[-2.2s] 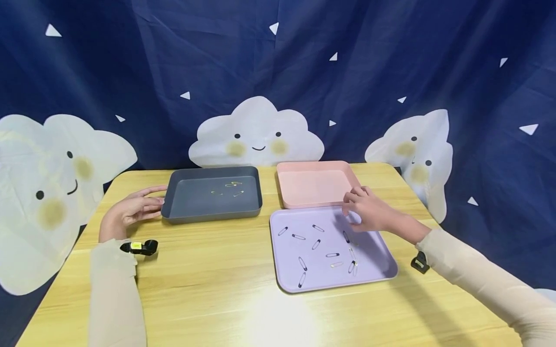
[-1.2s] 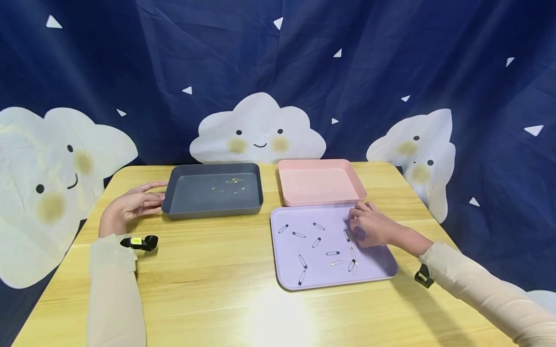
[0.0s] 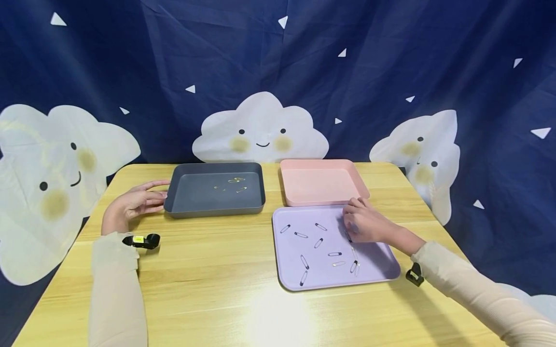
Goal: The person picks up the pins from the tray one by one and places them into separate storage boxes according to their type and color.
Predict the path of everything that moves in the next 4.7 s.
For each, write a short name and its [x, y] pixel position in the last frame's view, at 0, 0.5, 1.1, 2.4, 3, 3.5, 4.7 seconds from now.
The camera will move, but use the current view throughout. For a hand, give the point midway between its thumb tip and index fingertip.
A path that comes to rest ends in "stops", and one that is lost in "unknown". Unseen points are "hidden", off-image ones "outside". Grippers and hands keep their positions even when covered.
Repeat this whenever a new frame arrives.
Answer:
small gold safety pin: [350, 235] [336, 223] [306, 197] [226, 188] [224, 196] [227, 198] [230, 202]
right hand: [350, 230] [337, 220] [307, 195] [226, 184] [226, 190] [228, 194] [232, 192]

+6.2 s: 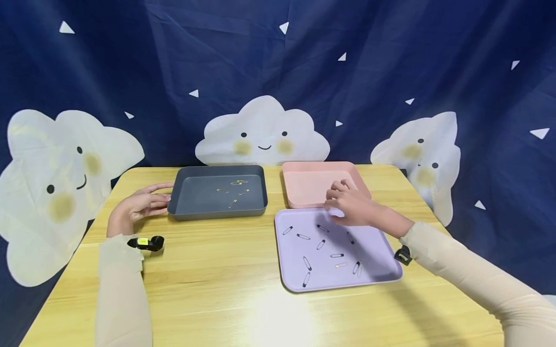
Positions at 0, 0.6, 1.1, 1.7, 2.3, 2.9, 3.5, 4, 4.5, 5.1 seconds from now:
small gold safety pin: hidden hidden hidden [353, 237] [352, 235] [351, 236] [349, 231] [335, 217] [313, 202] [282, 188]
right hand: [328, 215] [352, 235] [353, 240] [355, 235] [357, 232] [356, 232] [351, 227] [338, 214] [316, 200] [284, 185]

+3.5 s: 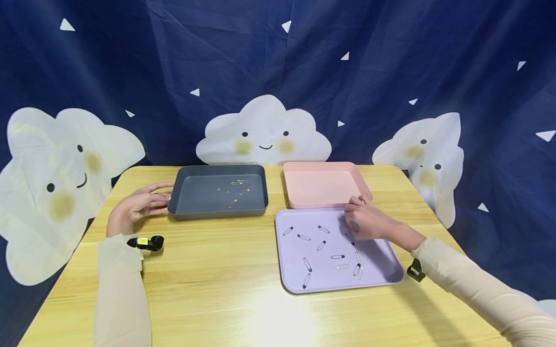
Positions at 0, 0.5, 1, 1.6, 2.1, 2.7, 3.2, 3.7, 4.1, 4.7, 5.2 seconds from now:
small gold safety pin: [350, 232] [336, 218] [314, 203] [284, 188] [261, 187] [250, 193] [248, 196] stops
right hand: [352, 228] [339, 215] [317, 201] [285, 185] [263, 185] [253, 191] [252, 193] [249, 194] [252, 192] [288, 196] [320, 233]

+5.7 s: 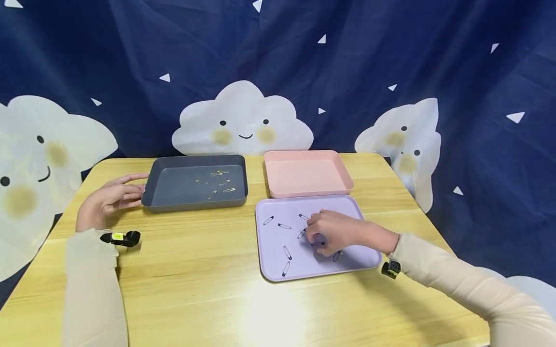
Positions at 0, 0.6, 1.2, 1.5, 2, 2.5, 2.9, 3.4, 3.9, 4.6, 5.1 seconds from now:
small gold safety pin: [320, 254] [320, 254] [318, 254] [318, 253] [314, 254] [306, 247] [291, 218] [258, 183] [213, 169] [181, 179] [182, 182]
right hand: [318, 249] [324, 256] [322, 254] [323, 253] [321, 253] [314, 247] [294, 217] [261, 180] [216, 166] [182, 177] [184, 181]

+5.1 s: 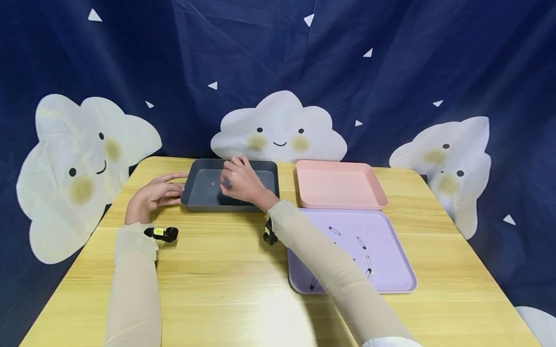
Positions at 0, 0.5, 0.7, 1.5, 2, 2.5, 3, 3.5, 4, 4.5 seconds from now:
small gold safety pin: [217, 183] [219, 197] [220, 202] stops
right hand: [221, 183] [221, 183] [222, 183] [265, 179] [326, 204] [359, 237] [365, 252] [367, 257] stops

